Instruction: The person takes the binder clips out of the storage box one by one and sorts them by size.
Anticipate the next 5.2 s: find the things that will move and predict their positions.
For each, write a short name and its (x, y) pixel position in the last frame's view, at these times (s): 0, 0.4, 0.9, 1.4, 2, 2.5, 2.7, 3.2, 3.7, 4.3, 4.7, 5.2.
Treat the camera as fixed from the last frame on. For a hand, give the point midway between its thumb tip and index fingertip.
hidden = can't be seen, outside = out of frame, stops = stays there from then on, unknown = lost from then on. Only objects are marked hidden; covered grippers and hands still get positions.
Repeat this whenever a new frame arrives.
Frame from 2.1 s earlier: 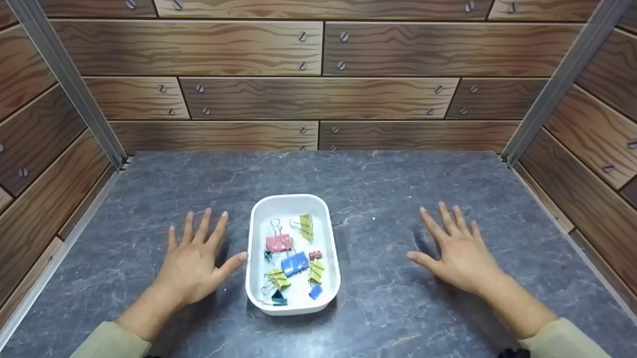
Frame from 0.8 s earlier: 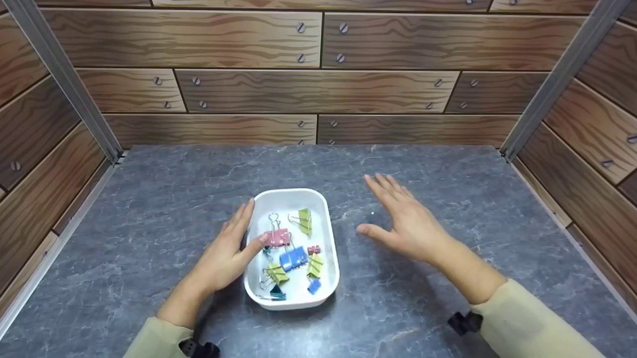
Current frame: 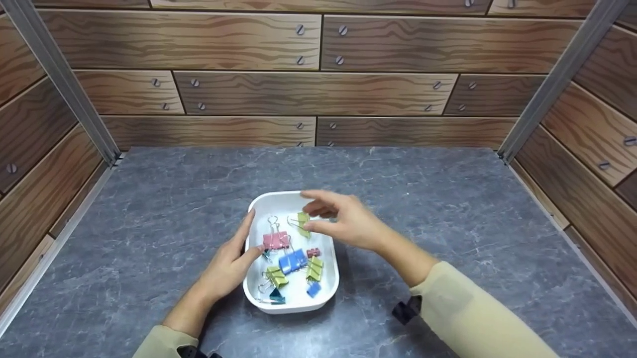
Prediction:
large blue binder clip: (293, 262) (293, 262) (293, 262) (293, 262) (293, 263) (292, 250) (300, 234) (336, 205) (349, 201) (347, 210) stops
right hand: (312, 214) (298, 228) (292, 237) (292, 242) (293, 245) (299, 233) (310, 218) (347, 188) (360, 185) (356, 194) stops

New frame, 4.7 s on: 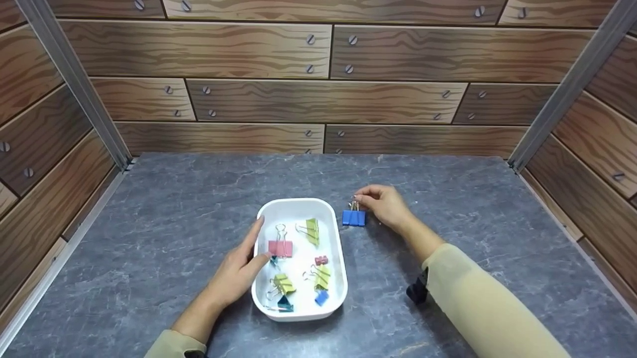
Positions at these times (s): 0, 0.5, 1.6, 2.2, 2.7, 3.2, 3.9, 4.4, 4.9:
right hand: (364, 202) (366, 201) (326, 186) (298, 203) (296, 210) (295, 214) (290, 225) (289, 230) (290, 232)

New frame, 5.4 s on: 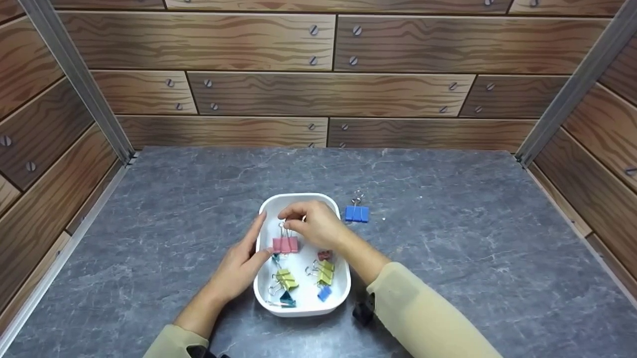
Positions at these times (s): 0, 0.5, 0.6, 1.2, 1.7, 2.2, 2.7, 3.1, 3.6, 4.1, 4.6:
large pink binder clip: (286, 245) (287, 236) (287, 233) (310, 207) (356, 195) (382, 203) (391, 208) (392, 213) (389, 214) stops
right hand: (293, 225) (294, 218) (294, 215) (321, 188) (366, 176) (390, 184) (399, 190) (402, 194) stops

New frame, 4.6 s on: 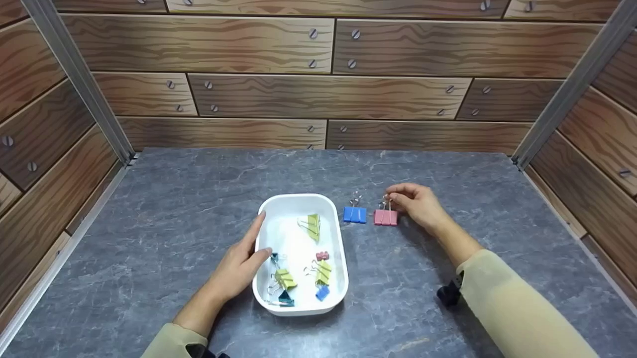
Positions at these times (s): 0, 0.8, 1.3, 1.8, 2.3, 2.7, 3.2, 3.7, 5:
large yellow binder clip: (314, 227) (314, 227) (314, 227) (314, 227) (314, 227) (313, 230) (312, 228) (311, 227) (302, 221)
right hand: (397, 198) (363, 185) (321, 205) (313, 213) (309, 223) (308, 228) (307, 231) (308, 230) (311, 212)

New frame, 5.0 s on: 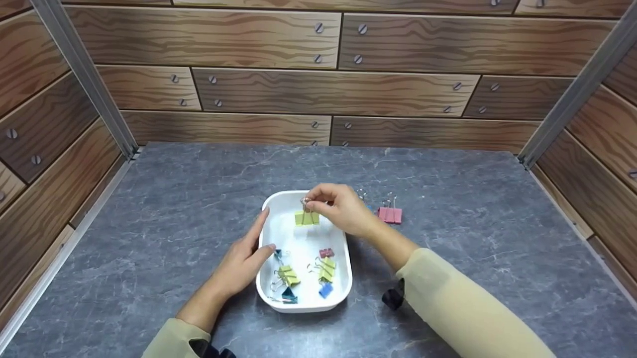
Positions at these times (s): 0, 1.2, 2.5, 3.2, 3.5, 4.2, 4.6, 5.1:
large yellow binder clip: (307, 218) (392, 191) (421, 213) (422, 217) stops
right hand: (315, 209) (405, 177) (431, 197) (431, 202) (432, 202) (444, 189) (418, 183) (357, 206)

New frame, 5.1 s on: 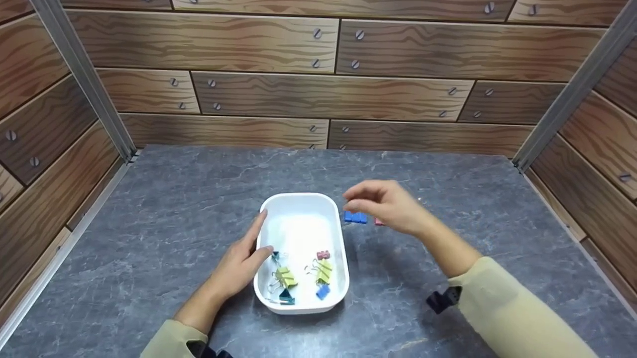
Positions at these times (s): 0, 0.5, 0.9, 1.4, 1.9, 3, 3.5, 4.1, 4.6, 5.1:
medium yellow binder clip: (324, 271) (324, 271) (324, 271) (324, 271) (325, 276) (320, 274) (312, 260) (319, 228) (349, 212) (367, 217)
right hand: (354, 208) (318, 241) (320, 260) (322, 267) (324, 271) (318, 269) (314, 254) (327, 219) (357, 201) (373, 208)

